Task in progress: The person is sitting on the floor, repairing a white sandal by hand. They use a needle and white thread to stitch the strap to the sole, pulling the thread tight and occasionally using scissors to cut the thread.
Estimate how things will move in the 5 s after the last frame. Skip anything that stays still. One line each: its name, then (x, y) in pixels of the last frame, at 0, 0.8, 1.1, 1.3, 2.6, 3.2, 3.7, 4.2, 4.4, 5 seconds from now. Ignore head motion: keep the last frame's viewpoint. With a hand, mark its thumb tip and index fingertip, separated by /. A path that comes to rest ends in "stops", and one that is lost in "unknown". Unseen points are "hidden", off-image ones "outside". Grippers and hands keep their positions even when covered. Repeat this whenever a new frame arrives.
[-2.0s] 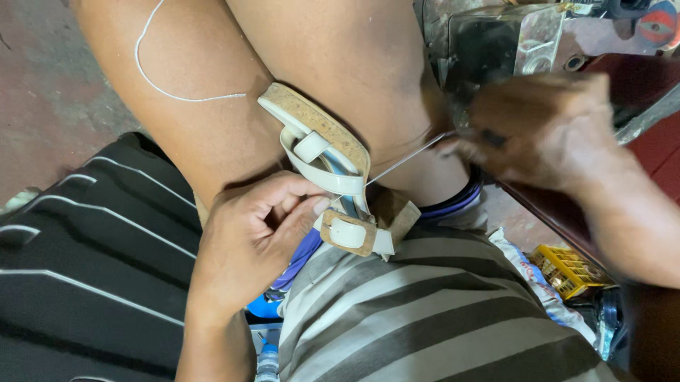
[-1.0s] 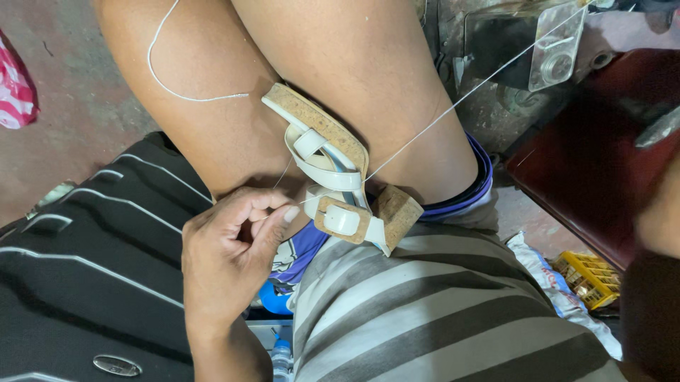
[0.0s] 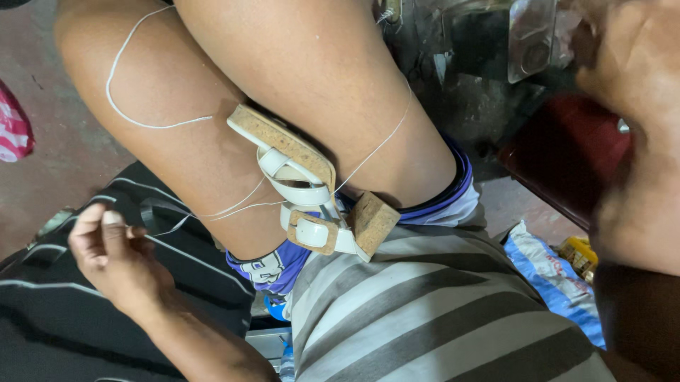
white sandal with cork sole: (310, 183) (310, 183) (310, 183) (310, 183) (316, 179) (321, 175) (322, 172) (322, 174) (321, 173) (319, 179)
wooden-handled stitching awl: hidden (451, 154) (529, 78) (521, 88) (351, 191) (351, 188) (357, 188) (353, 188) (347, 186) (400, 172)
white stitching thread: (367, 159) (361, 178) (392, 155) (397, 159) (310, 195) (344, 189) (344, 189) (344, 189) (323, 193) (256, 205)
left hand: (106, 208)/(99, 209) (265, 214)/(254, 208) (253, 223)/(241, 218) (244, 222)/(234, 216) (311, 198)/(289, 193) (328, 211)/(309, 171) (337, 211)/(311, 176) (325, 206)/(307, 173) (324, 208)/(305, 172) (277, 213)/(240, 177)
right hand: (578, 42)/(575, 9) (403, 161)/(409, 152) (484, 106)/(497, 99) (497, 115)/(495, 110) (381, 194)/(353, 185) (390, 200)/(352, 177) (389, 192)/(358, 179) (374, 193)/(356, 178) (358, 193)/(348, 178) (371, 184)/(376, 180)

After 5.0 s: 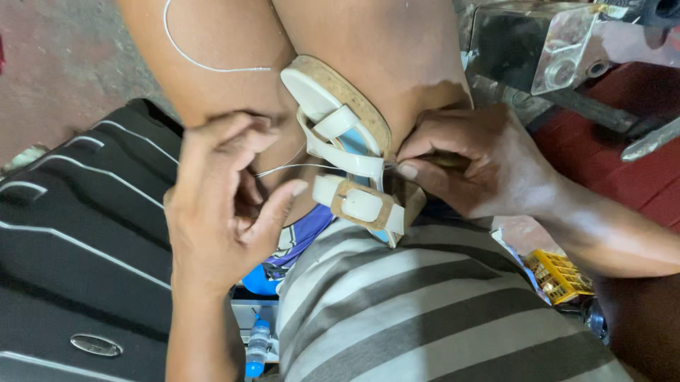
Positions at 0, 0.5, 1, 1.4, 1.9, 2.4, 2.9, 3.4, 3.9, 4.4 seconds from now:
white sandal with cork sole: (351, 151) (351, 151) (357, 158) (356, 156) (353, 154) (351, 161) (362, 135) (364, 130) (357, 128) (356, 126)
wooden-handled stitching awl: (438, 161) (446, 164) (398, 172) (397, 167) (393, 170) (441, 155) (459, 170) (468, 186) (468, 173) (467, 162)
white stitching thread: (292, 167) (299, 217) (333, 173) (355, 180) (353, 184) (397, 172) (428, 177) (418, 185) (394, 180) (426, 145)
left hand: (310, 180)/(280, 133) (270, 225)/(277, 223) (338, 179)/(340, 157) (345, 180)/(345, 163) (346, 182)/(346, 169) (338, 186)/(336, 177) (415, 190)/(414, 163) (385, 206)/(402, 153) (417, 219)/(419, 119) (420, 217)/(411, 100)
right hand: (405, 168)/(411, 165) (409, 174)/(415, 166) (408, 179)/(405, 164) (406, 178)/(405, 163) (400, 187)/(415, 175) (414, 177)/(479, 157) (425, 195)/(475, 171) (434, 204)/(439, 195) (393, 187)/(393, 187) (503, 157)/(495, 122)

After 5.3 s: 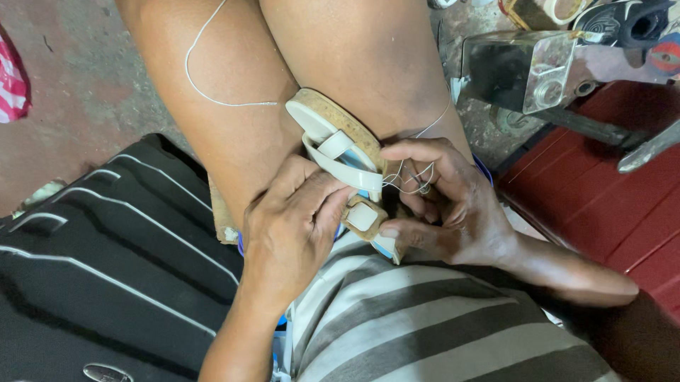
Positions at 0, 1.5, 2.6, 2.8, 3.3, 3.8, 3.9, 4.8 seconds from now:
wooden-handled stitching awl: (422, 186) (459, 171) (523, 128) (501, 175) (375, 189) (371, 187) (371, 187) (379, 188)
white stitching thread: (404, 178) (391, 185) (423, 153) (413, 142) stops
left hand: (350, 191)/(348, 173) (281, 212)/(255, 218) (369, 206)/(338, 173) (365, 197)/(348, 174) (360, 196)/(342, 181) (356, 195)/(339, 177) (353, 195)/(339, 177) (357, 214)/(331, 175)
right hand: (383, 236)/(388, 152) (425, 176)/(435, 181) (539, 108)/(487, 104) (466, 152)/(452, 142) (410, 200)/(386, 184) (410, 198)/(377, 180) (410, 199)/(378, 179) (408, 198)/(385, 177)

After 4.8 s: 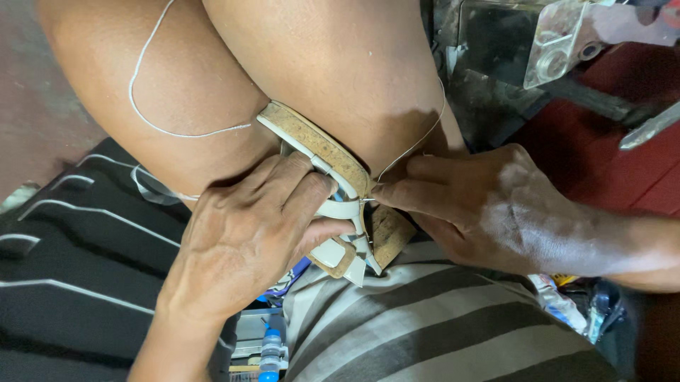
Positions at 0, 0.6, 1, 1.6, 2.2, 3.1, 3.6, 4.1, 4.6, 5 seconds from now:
white sandal with cork sole: (340, 189) (344, 183) (341, 180) (346, 186) (346, 186) (345, 185) (351, 188) (338, 190) (321, 180) (336, 188)
wooden-handled stitching awl: (371, 199) (367, 195) (362, 192) (435, 188) (447, 183) (387, 195) (392, 202) (448, 164) (451, 193) (387, 202)
white stitching thread: (404, 155) (404, 155) (404, 155) (296, 208) (312, 212) (344, 215) (350, 217) (394, 186) (409, 189) (403, 120)
left hand: (347, 231)/(315, 190) (347, 224)/(321, 180) (346, 219)/(321, 178) (278, 220)/(254, 207) (286, 218)/(279, 213) (336, 214)/(335, 196) (336, 220)/(335, 208) (326, 222)/(323, 212) (412, 243)/(395, 208) (352, 231)/(340, 214)
right hand: (403, 209)/(376, 190) (382, 200)/(377, 190) (370, 196)/(376, 188) (407, 198)/(406, 189) (407, 191)/(415, 183) (394, 210)/(394, 192) (392, 214)/(407, 201) (413, 184)/(474, 167) (416, 212)/(479, 197) (382, 215)/(389, 186)

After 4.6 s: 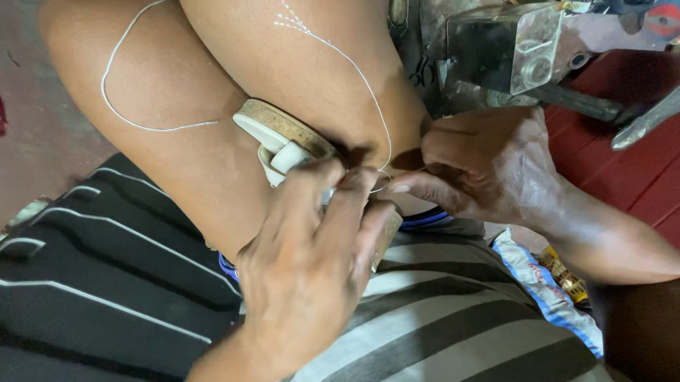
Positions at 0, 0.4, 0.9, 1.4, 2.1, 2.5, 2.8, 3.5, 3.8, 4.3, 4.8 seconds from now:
white sandal with cork sole: (297, 155) (312, 161) (301, 161) (296, 162) (294, 158) (304, 153) (299, 161) (297, 145) (295, 144) (317, 184) (315, 175)
wooden-handled stitching awl: (427, 169) (365, 180) (446, 184) (440, 171) (444, 182) (443, 174) (455, 194) (440, 159) (436, 148) (465, 156) (397, 183)
white stitching thread: (385, 164) (372, 94) (390, 180) (379, 184) (385, 206) (368, 186) (376, 217) (381, 144) (372, 136) (381, 177) (362, 173)
left hand: (385, 208)/(364, 172) (328, 199)/(312, 180) (336, 209)/(355, 158) (333, 204)/(338, 153) (372, 223)/(354, 141) (391, 225)/(344, 146) (395, 231)/(359, 151) (416, 246)/(347, 129) (420, 244)/(334, 119) (253, 229)/(241, 222) (310, 197)/(301, 185)
right hand: (395, 189)/(455, 172) (362, 194)/(367, 164) (416, 218)/(414, 195) (404, 195)/(412, 179) (417, 201)/(422, 198) (399, 191)/(400, 193) (418, 216)/(421, 208) (470, 56)/(464, 52) (487, 135)/(462, 111) (463, 173)/(434, 135) (355, 252)/(364, 148)

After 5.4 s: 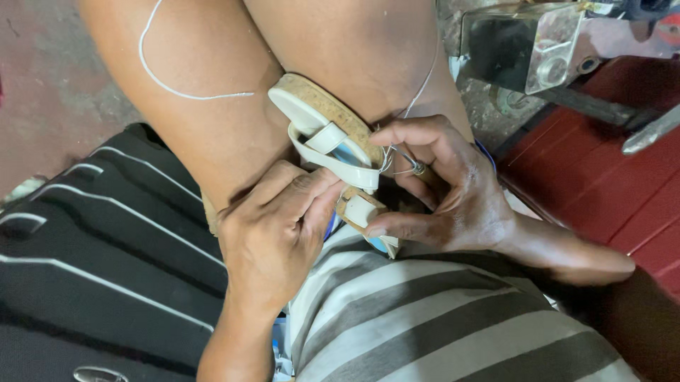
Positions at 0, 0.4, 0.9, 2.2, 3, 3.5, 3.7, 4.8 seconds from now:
white sandal with cork sole: (340, 159) (340, 157) (332, 159) (325, 165) (318, 176) (320, 180) (320, 183) (348, 167)
wooden-handled stitching awl: (420, 170) (422, 165) (413, 171) (383, 189) (551, 34) (366, 196) (365, 197) (382, 175)
white stitching thread: (393, 159) (387, 157) (379, 162) (327, 232) (397, 137) (405, 139) stops
left hand: (343, 183)/(335, 165) (286, 196)/(286, 192) (246, 197)/(220, 177) (317, 205)/(288, 244) (356, 221)/(313, 206) (337, 207)/(312, 198) (327, 208)/(318, 200) (359, 200)/(336, 165)
right hand: (370, 232)/(379, 136) (372, 223)/(381, 131) (368, 238)/(371, 126) (350, 199)/(368, 196) (568, 62)/(521, 70) (395, 206)/(378, 192) (400, 203)/(377, 191) (417, 172)/(385, 169)

